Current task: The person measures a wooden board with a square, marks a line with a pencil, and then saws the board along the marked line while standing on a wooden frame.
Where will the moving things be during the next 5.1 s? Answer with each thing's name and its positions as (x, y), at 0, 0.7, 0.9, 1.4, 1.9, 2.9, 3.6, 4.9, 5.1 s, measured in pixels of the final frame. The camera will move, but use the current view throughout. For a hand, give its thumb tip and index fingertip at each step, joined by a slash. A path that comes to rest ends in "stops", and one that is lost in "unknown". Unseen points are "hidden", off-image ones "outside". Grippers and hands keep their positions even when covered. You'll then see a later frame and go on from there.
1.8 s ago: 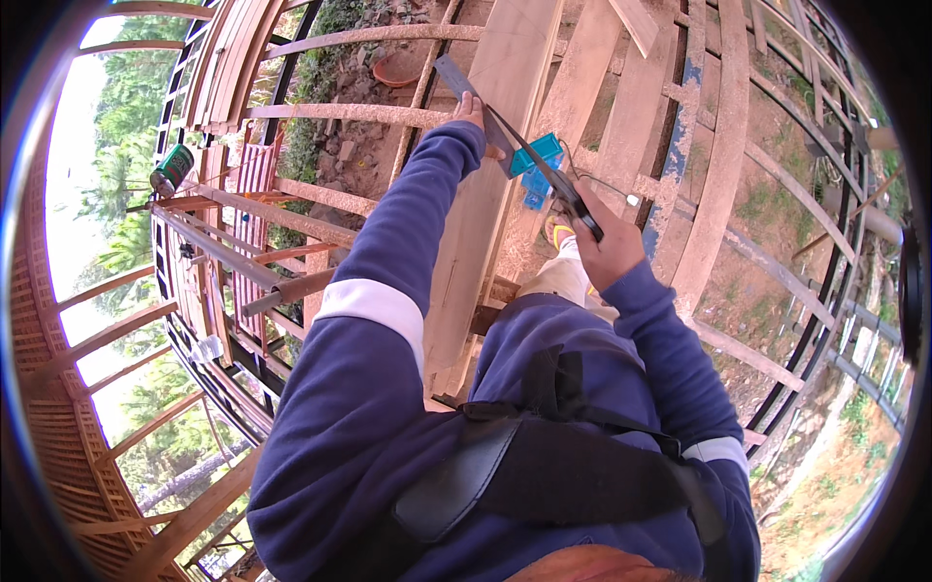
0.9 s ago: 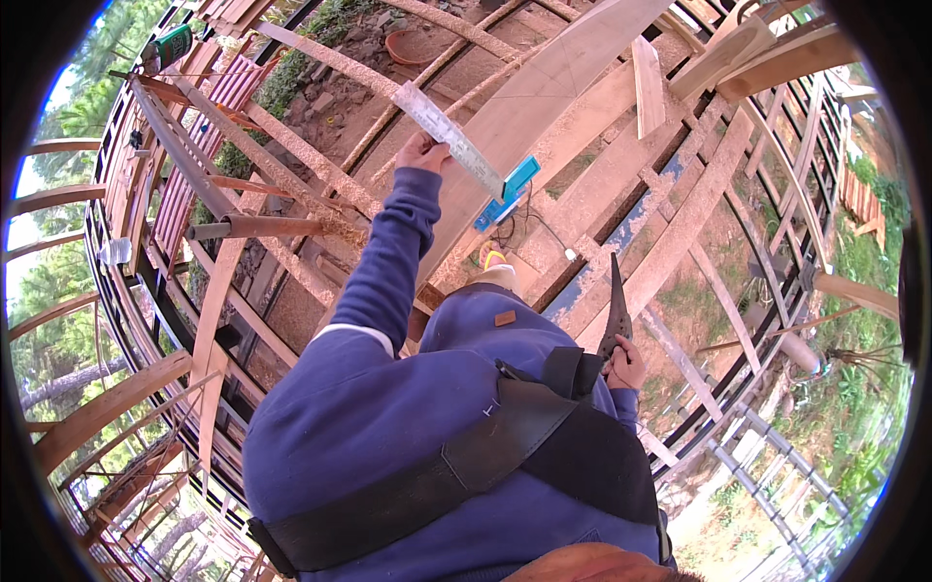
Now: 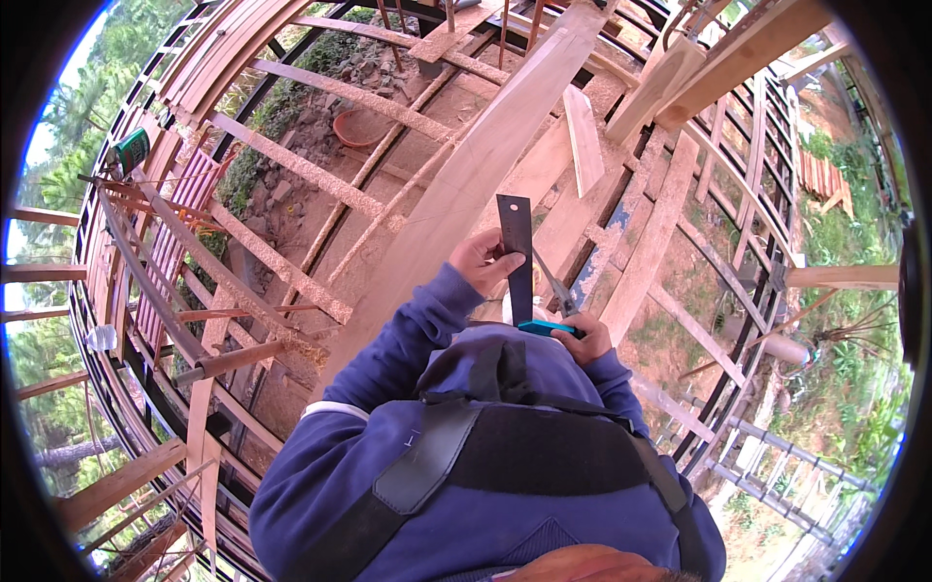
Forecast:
try square with teal handle: (520, 274) (547, 88) (506, 46) (563, 16) hidden hidden hidden hidden hidden
hand saw with black handle: (558, 288) (669, 253) hidden hidden hidden (677, 190) (653, 169) (460, 181) (463, 194)
left hand: (515, 254)/(521, 242) (519, 94)/(520, 97) (499, 56)/(504, 58) (546, 21)/(553, 24) (545, 24)/(551, 27) (522, 84)/(506, 90) (589, 189)/(573, 192) (583, 345)/(582, 345) (566, 371)/(567, 372)
right hand: (554, 331)/(561, 323) (668, 267)/(667, 272) (643, 270)/(643, 274) (673, 244)/(670, 251) (651, 239)/(648, 246) (675, 189)/(677, 195) (659, 171)/(655, 165) (487, 175)/(465, 166) (488, 188)/(470, 177)

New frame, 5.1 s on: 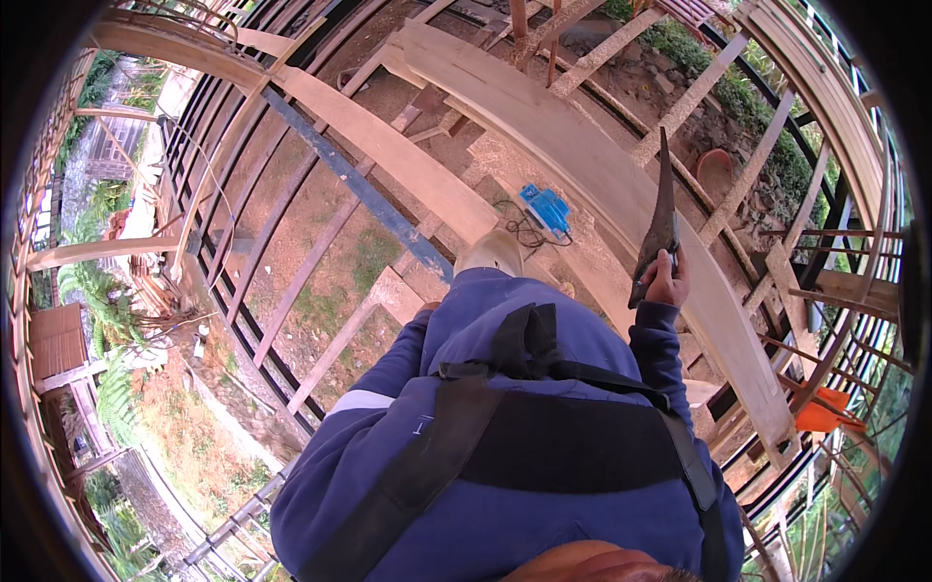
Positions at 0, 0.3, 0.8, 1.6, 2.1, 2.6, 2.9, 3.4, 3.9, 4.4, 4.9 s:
hand saw with black handle: (661, 224) (650, 221) (626, 208) (516, 170) (529, 165) (529, 164) (527, 162) (529, 156) stops
left hand: (450, 304)/(448, 305) (430, 220)/(432, 221) (517, 102)/(536, 98) (589, 158)/(616, 150) (600, 159)/(624, 160) (605, 162)/(620, 163) (605, 162)/(621, 163) (607, 162)/(624, 160) (607, 161)/(624, 159) (607, 156)/(625, 156) (623, 160)/(627, 154)
right hand: (664, 248)/(675, 236) (647, 245)/(660, 238) (602, 218)/(621, 226) (465, 171)/(481, 187) (478, 163)/(496, 179) (474, 163)/(494, 178) (475, 160)/(495, 174) (475, 155)/(495, 168) (476, 154)/(496, 165) (480, 147)/(503, 159) (482, 150)/(505, 163)

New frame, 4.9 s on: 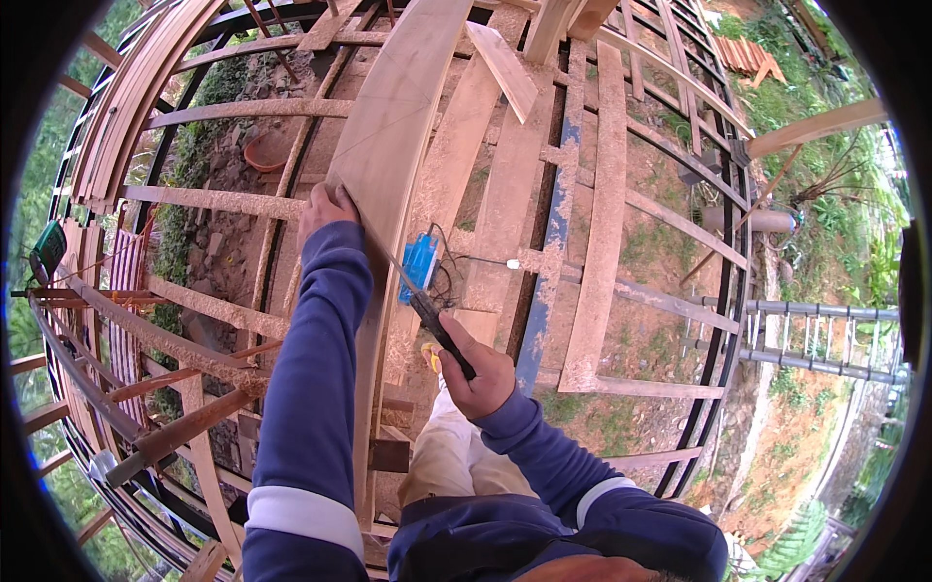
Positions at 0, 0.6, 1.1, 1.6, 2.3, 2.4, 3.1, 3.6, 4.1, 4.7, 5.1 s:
hand saw with black handle: (411, 285) (408, 270) (406, 279) (400, 269) (396, 266) (402, 280) (402, 284) (397, 268) (402, 281) (394, 274) (401, 287)
right hand: (445, 356)/(447, 313) (450, 341)/(454, 304) (453, 348)/(456, 309) (445, 350)/(447, 308) (437, 344)/(440, 302) (440, 352)/(443, 310) (433, 357)/(439, 309) (428, 345)/(435, 300) (432, 353)/(440, 308) (428, 354)/(435, 308) (429, 361)/(436, 313)

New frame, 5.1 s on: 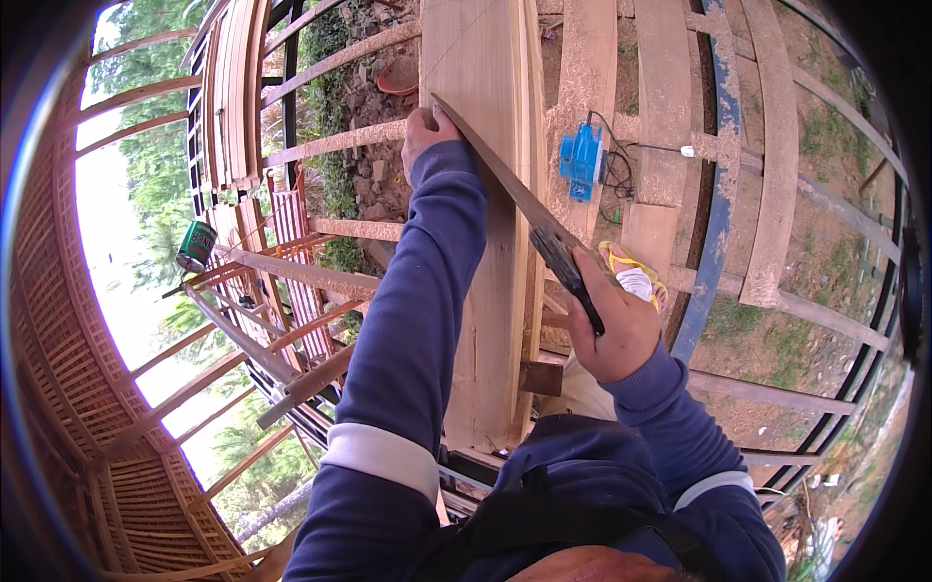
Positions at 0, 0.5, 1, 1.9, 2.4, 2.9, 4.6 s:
hand saw with black handle: (533, 211) (520, 189) (533, 169) (512, 180) (506, 177) (501, 170) (490, 159)
left hand: (437, 104)/(431, 117) (439, 103)/(431, 113) (442, 96)/(431, 93) (425, 84)/(438, 102) (424, 86)/(433, 106) (423, 84)/(431, 104) (421, 86)/(429, 111)
right hand: (572, 296)/(577, 241) (565, 287)/(570, 230) (583, 264)/(589, 215) (567, 265)/(564, 212) (553, 263)/(555, 203) (549, 259)/(551, 201) (540, 248)/(543, 191)

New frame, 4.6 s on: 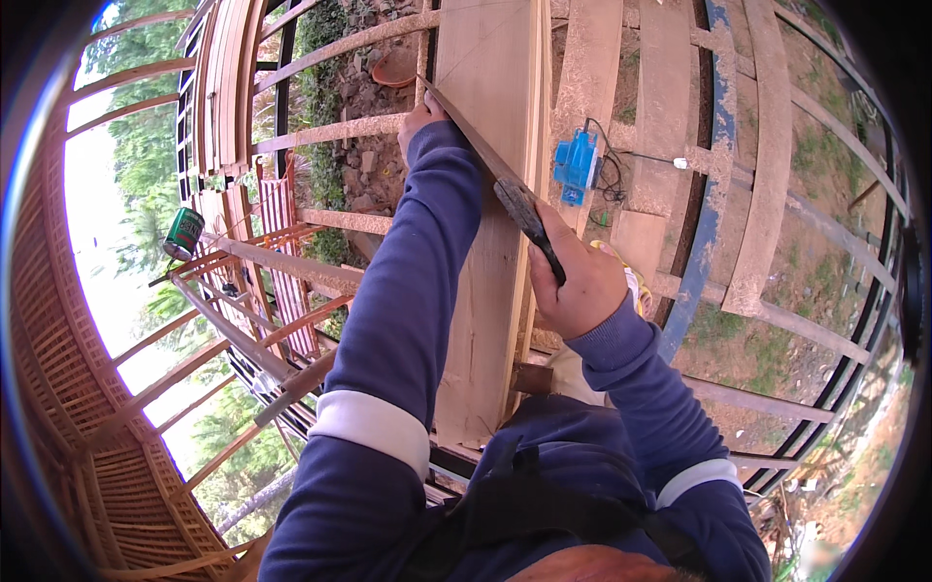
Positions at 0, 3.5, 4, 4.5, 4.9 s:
hand saw with black handle: (502, 175) (539, 223) (534, 213) (564, 234) (582, 234)
right hand: (545, 263)/(552, 209) (578, 309)/(589, 260) (577, 309)/(585, 259) (599, 325)/(613, 275) (623, 321)/(630, 280)

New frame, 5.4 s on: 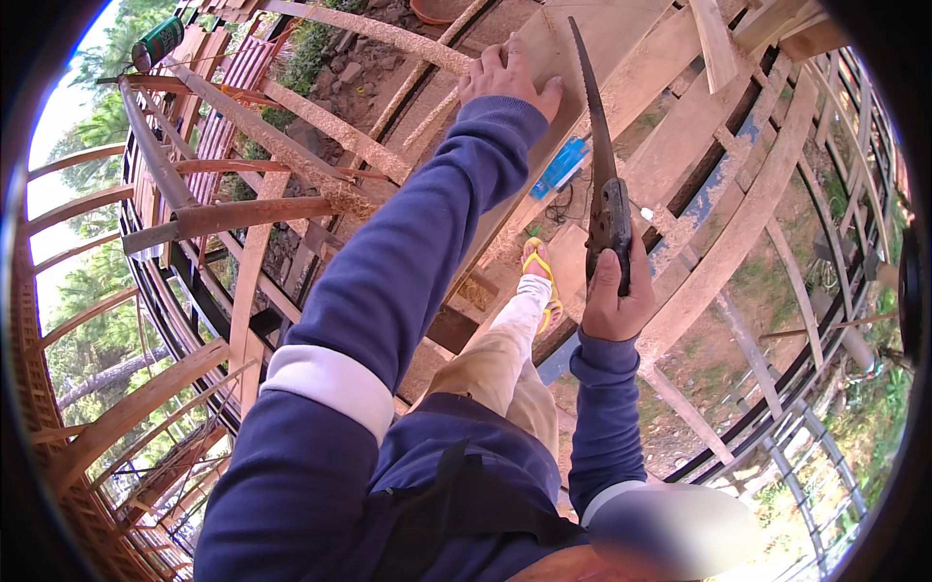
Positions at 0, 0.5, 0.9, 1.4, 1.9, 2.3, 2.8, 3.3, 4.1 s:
hand saw with black handle: (604, 163) (593, 175) (583, 176) (587, 156) stops
left hand: (550, 80)/(510, 34) (546, 71)/(542, 38) (541, 64)/(543, 35) (539, 65)/(539, 37) (539, 57)/(528, 34) (534, 34)/(508, 44) stops
right hand: (609, 252)/(627, 221) (604, 268)/(621, 237) (584, 267)/(611, 228) (586, 263)/(613, 221) (590, 262)/(618, 223) (585, 257)/(616, 217) (592, 258)/(622, 215) (592, 257)/(624, 214) (586, 252)/(619, 211)

